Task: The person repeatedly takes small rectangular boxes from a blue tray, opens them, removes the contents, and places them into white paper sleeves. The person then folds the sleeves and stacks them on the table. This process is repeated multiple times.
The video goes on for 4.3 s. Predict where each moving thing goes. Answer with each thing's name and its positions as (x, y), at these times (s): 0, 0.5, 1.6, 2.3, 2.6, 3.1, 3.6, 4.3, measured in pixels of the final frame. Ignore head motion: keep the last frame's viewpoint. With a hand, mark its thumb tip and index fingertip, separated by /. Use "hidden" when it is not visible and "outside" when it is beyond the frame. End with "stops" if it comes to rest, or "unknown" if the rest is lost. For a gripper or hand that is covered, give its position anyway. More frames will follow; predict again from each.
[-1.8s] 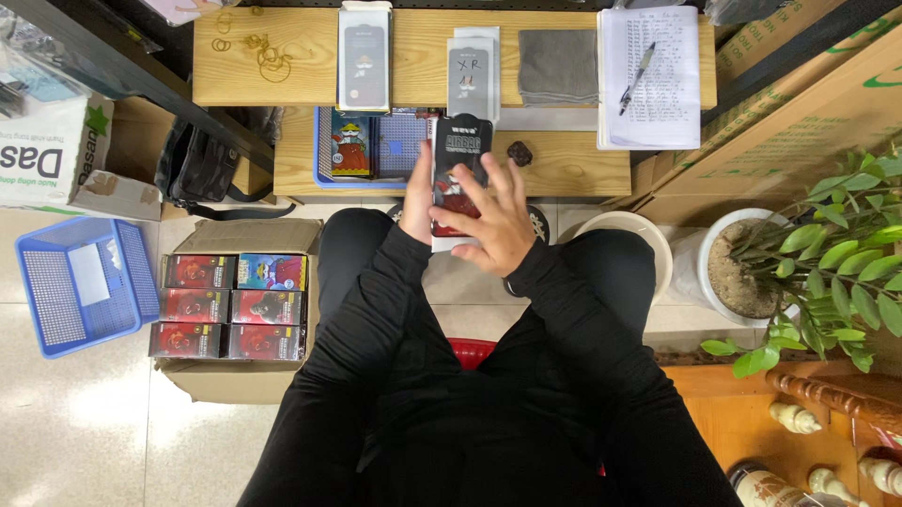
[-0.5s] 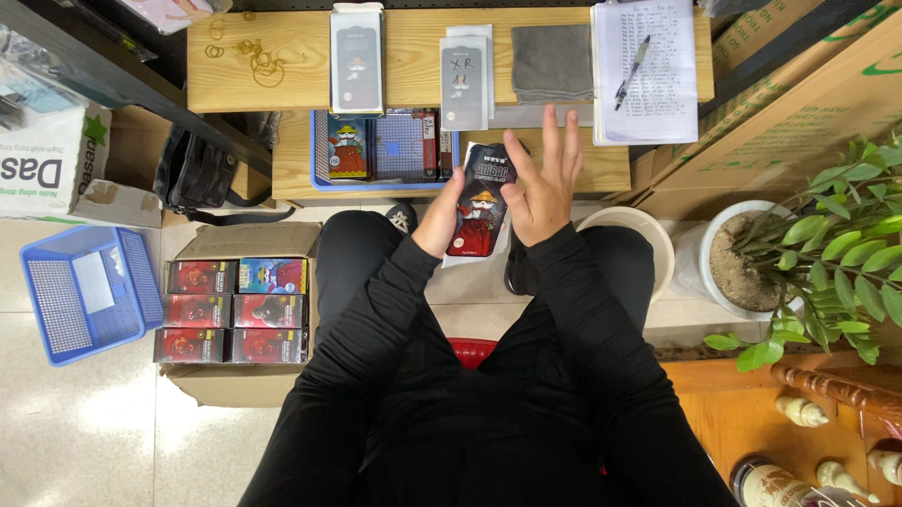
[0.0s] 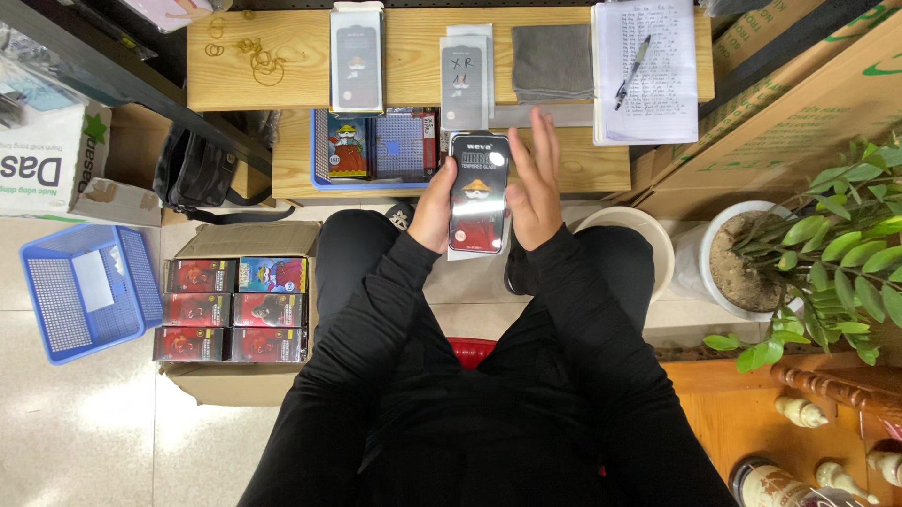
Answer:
black and red tempered glass screen protector: (478, 192) (437, 161) (416, 154) (407, 154) (425, 154) (467, 179) (485, 188) (531, 190)
white paper sleeve marked XR-11 in bold: (474, 255) (453, 226) (443, 206) (433, 205) (425, 199) (454, 194) (477, 208) (441, 183)
left hand: (460, 162)/(485, 165) (401, 139)/(458, 134) (371, 141)/(385, 112) (361, 136)/(380, 108) (383, 135)/(390, 111) (457, 158)/(465, 119) (508, 195)/(491, 136) (447, 170)/(434, 119)
right hand: (512, 191)/(514, 133) (492, 209)/(465, 173) (455, 255)/(432, 211) (471, 239)/(454, 190) (455, 257)/(435, 213) (481, 228)/(456, 188) (526, 173)/(520, 133) (575, 157)/(528, 126)

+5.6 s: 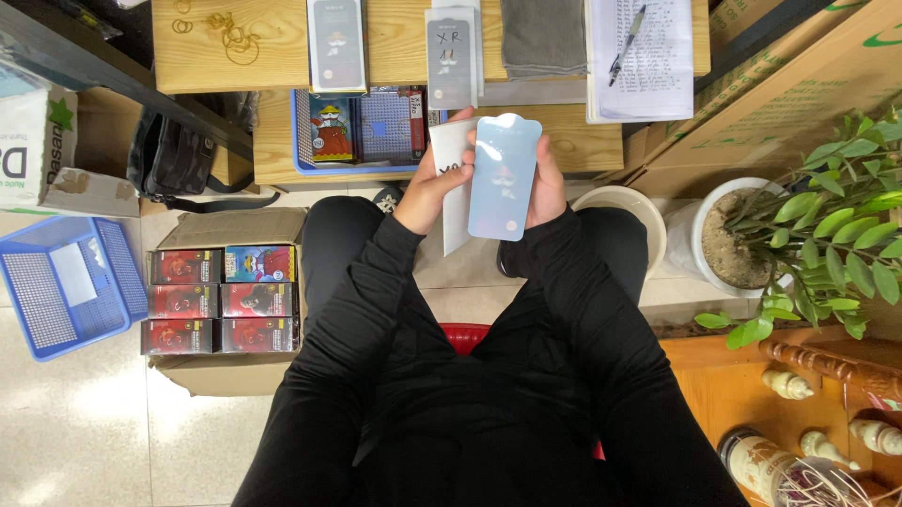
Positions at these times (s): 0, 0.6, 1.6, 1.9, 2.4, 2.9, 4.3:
black and red tempered glass screen protector: (502, 177) (501, 175) (500, 175) (499, 173) (499, 170) (483, 164) (467, 170)
white paper sleeve marked XR-11 in bold: (454, 186) (452, 186) (450, 185) (450, 185) (448, 178) (469, 170) (458, 242)
left hand: (472, 173)/(465, 120) (473, 170)/(467, 118) (471, 168)/(467, 117) (473, 166)/(467, 116) (463, 154)/(460, 114) (492, 175)/(489, 130) (447, 141)/(488, 150)
right hand: (537, 139)/(495, 127) (540, 137)/(499, 117) (536, 138)/(498, 111) (538, 136)/(502, 111) (531, 138)/(502, 109) (494, 163)/(508, 113) (506, 163)/(508, 126)

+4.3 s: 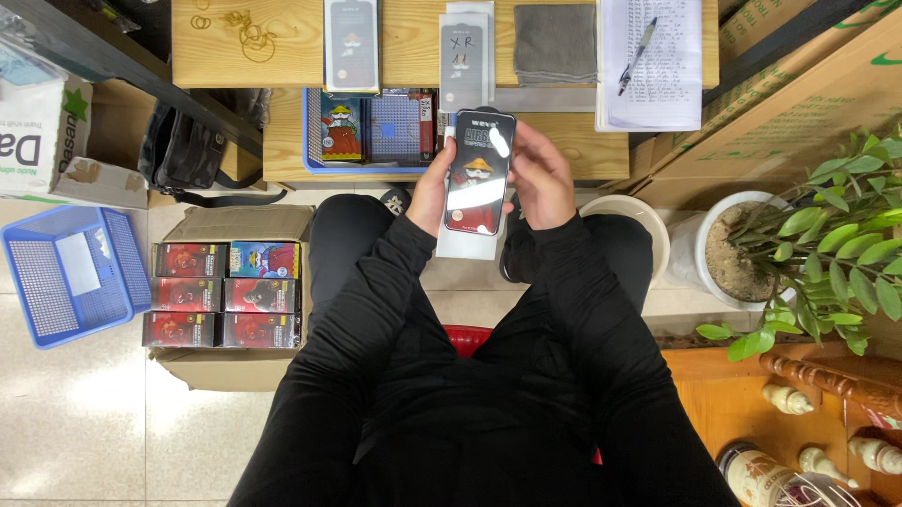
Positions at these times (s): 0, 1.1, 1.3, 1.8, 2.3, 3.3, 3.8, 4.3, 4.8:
black and red tempered glass screen protector: (478, 172) (569, 155) (559, 154) (501, 143) hidden hidden hidden hidden hidden
white paper sleeve marked XR-11 in bold: (467, 242) (483, 225) (491, 238) (485, 204) (474, 199) (488, 142) (486, 134) (485, 132) (481, 138)
left hand: (460, 143)/(500, 153) (512, 211)/(507, 218) (518, 217)/(514, 226) (498, 173)/(497, 172) (484, 163)/(482, 166) (482, 159)/(444, 145) (461, 137)/(452, 136) (448, 134)/(449, 130) (419, 128)/(438, 120)
right hand: (517, 167)/(520, 131) (631, 123)/(587, 95) (620, 120)/(577, 95) (538, 145)/(525, 130) (483, 183)/(490, 164) (489, 161)/(532, 154) (514, 147)/(532, 143) (521, 142)/(527, 139) (506, 149)/(512, 137)

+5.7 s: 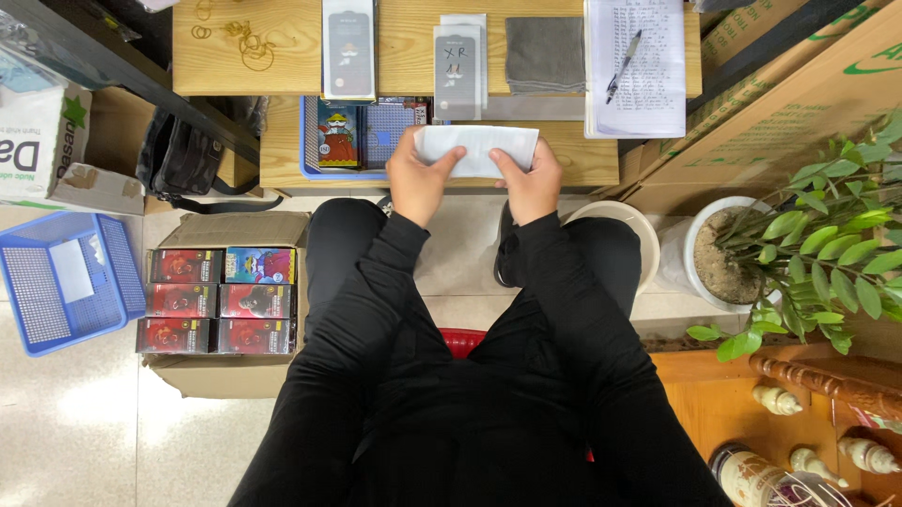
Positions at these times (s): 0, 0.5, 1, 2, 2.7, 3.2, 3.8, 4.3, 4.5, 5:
white paper sleeve marked XR-11 in bold: (476, 151) (476, 142) (483, 111) (349, 42) stops
white paper sleeve marked XR 11 in thin pen: (457, 72) (457, 72) (457, 72) (457, 72) (458, 71) (469, 82) (456, 105) (459, 113) (506, 166) (515, 202)
black and red tempered glass screen protector: hidden hidden hidden hidden hidden hidden (453, 48) (456, 42) (530, 101) (594, 105)
left hand: (464, 156)/(437, 140) (435, 139)/(438, 138) (427, 135)/(422, 119) (340, 75)/(334, 50) (448, 110)/(443, 120) (454, 104)/(457, 116) (422, 75)/(485, 103) (427, 75)/(481, 104) (484, 131)/(538, 164) (519, 184)/(555, 207)
right hand: (493, 154)/(512, 155) (517, 150)/(513, 156) (509, 154)/(510, 136) (459, 198)/(460, 175) (469, 187)/(473, 177) (477, 138)/(477, 148) (459, 165)/(457, 166) (502, 130)/(501, 131) (566, 118)/(514, 77) (672, 75)/(633, 41)

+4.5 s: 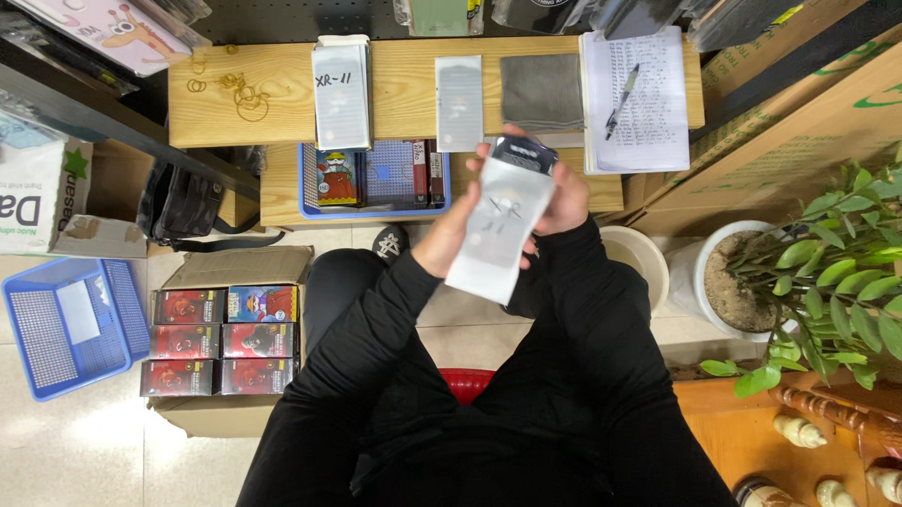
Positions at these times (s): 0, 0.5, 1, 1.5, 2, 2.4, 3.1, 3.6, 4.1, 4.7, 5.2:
white paper sleeve marked XR 11 in thin pen: (499, 230) (510, 263) (489, 281) (473, 281) (461, 265) (419, 246) (421, 245) (446, 269) (380, 162) (448, 269) (455, 269)
black and red tempered glass screen protector: (523, 155) (590, 154) (523, 198) (491, 217) (468, 199) (436, 176) (432, 174) (469, 206) (420, 168) (464, 203) (470, 205)
left hand: (477, 188)/(535, 216) (515, 239)/(554, 257) (494, 192)/(551, 218) (468, 181)/(522, 193) (446, 166)/(485, 164) (400, 147)/(457, 147) (394, 149)/(450, 143) (455, 173)/(492, 176) (383, 134)/(441, 134) (446, 168)/(463, 164) (458, 173)/(485, 162)
right hand: (561, 172)/(506, 131) (669, 125)/(627, 90) (584, 146)/(539, 126) (535, 164)/(507, 137) (490, 208)/(477, 149) (446, 253)/(421, 203) (429, 276)/(403, 234) (493, 203)/(478, 151) (415, 295)/(390, 246) (466, 227)/(442, 181) (473, 222)/(461, 156)

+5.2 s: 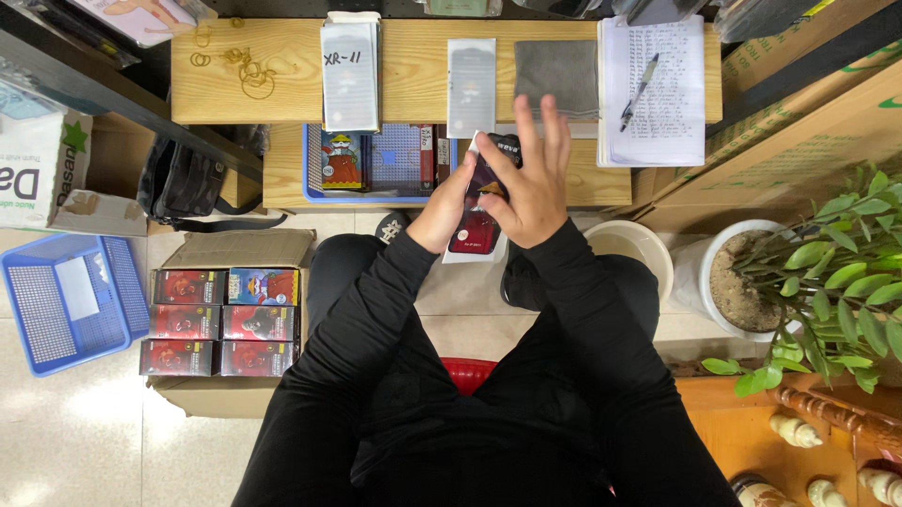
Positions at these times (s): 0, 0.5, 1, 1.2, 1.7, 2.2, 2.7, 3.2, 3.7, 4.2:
white paper sleeve marked XR 11 in thin pen: (467, 258) (463, 246) (449, 231) (440, 220) (421, 202) (425, 196) (430, 202) (415, 191) (453, 181) (469, 183)
black and red tempered glass screen protector: (482, 193) (470, 176) (452, 160) (431, 150) (399, 134) (412, 134) (422, 138) (424, 141) (474, 191) (487, 193)
left hand: (473, 159)/(499, 149) (441, 146)/(494, 148) (419, 129)/(462, 125) (398, 121)/(455, 118) (354, 112)/(409, 92) (365, 114)/(384, 86) (374, 116)/(400, 89) (389, 111)/(411, 92) (454, 139)/(469, 102) (509, 181)/(497, 115)
right hand: (486, 210)/(477, 141) (509, 179)/(511, 116) (498, 192)/(482, 138) (482, 203)/(460, 155) (480, 225)/(448, 186) (479, 234)/(451, 183) (469, 240)/(445, 193) (468, 263)/(438, 209) (490, 216)/(464, 171) (517, 189)/(496, 138)

